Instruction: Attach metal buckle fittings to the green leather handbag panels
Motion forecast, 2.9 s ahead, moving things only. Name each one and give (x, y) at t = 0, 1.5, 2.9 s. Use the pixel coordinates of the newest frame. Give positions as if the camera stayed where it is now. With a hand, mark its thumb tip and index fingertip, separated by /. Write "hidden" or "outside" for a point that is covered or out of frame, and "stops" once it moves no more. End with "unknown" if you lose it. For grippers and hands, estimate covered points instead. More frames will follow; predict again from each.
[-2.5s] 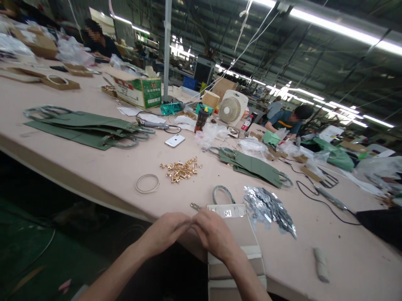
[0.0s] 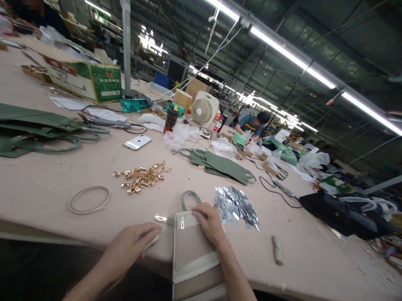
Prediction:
green handbag panel with beige lining: (197, 254) (192, 275) (192, 275)
long pale tape strip: (152, 241) (108, 291) (134, 253)
left hand: (160, 230)/(163, 232) (150, 247)/(161, 224) (153, 234)/(149, 246)
right hand: (196, 212)/(192, 211) (155, 241)/(154, 242) (188, 223)/(185, 226)

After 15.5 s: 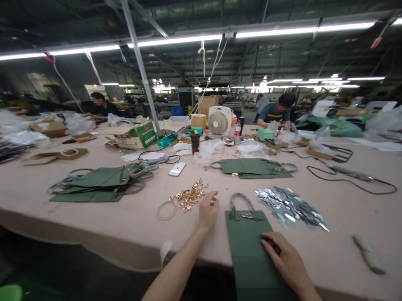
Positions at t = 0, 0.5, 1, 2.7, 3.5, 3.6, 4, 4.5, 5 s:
left hand: (217, 200)/(219, 193) (189, 204)/(188, 200) (191, 206)/(191, 207) (220, 216)/(218, 214) (253, 235)/(252, 233) (255, 236)/(254, 233) (260, 239)/(257, 231) (260, 239)/(259, 235) (258, 239)/(258, 236)
right hand: (266, 242)/(264, 238) (266, 241)/(264, 239) (266, 241)/(264, 240) (268, 238)/(265, 239) (263, 239)/(257, 230) (262, 238)/(256, 231) (262, 238)/(261, 238) (266, 241)/(266, 244) (268, 241)/(264, 241)

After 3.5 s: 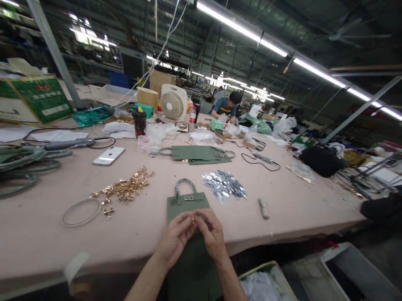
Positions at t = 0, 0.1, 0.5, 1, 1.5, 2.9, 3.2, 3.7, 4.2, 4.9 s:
thin white tape roll: (82, 212) (82, 212) (82, 212) (82, 212) (82, 212) (82, 212) (82, 212) (80, 214) (142, 214) (218, 214)
small gold buckle fitting: (193, 219) (194, 219) (195, 219) (198, 219) (198, 223) (207, 223) (207, 220) (205, 217) (218, 218) (234, 219)
left hand: (191, 219)/(191, 217) (192, 220)/(193, 216) (197, 221)/(196, 214) (198, 220)/(198, 217) (196, 221)/(197, 218) (198, 224)/(204, 220) (177, 224)/(181, 211) (76, 227)/(81, 222) unknown
right hand: (200, 220)/(196, 213) (199, 220)/(194, 214) (200, 220)/(199, 219) (202, 221)/(202, 224) (204, 221)/(201, 222) (199, 228)/(199, 221) (201, 227)/(201, 219) (213, 215)/(209, 213) (224, 212)/(220, 207) (238, 216)/(239, 209)

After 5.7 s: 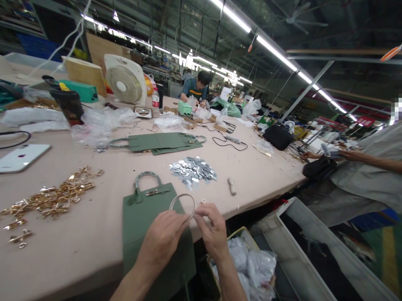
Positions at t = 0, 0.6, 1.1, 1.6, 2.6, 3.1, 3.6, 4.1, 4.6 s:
thin white tape roll: (182, 208) (176, 206) (178, 207) (171, 219) (106, 220) hidden hidden hidden hidden
small gold buckle fitting: (203, 202) (203, 202) (203, 202) (203, 202) (203, 202) (203, 202) (203, 202) (209, 208) (216, 215)
left hand: (185, 222)/(191, 218) (181, 221)/(186, 216) (180, 225)/(188, 221) (180, 227)/(193, 215) (106, 220)/(118, 209) unknown
right hand: (198, 215)/(195, 215) (203, 222)/(198, 225) (195, 220)/(191, 219) (196, 227)/(189, 225) unknown

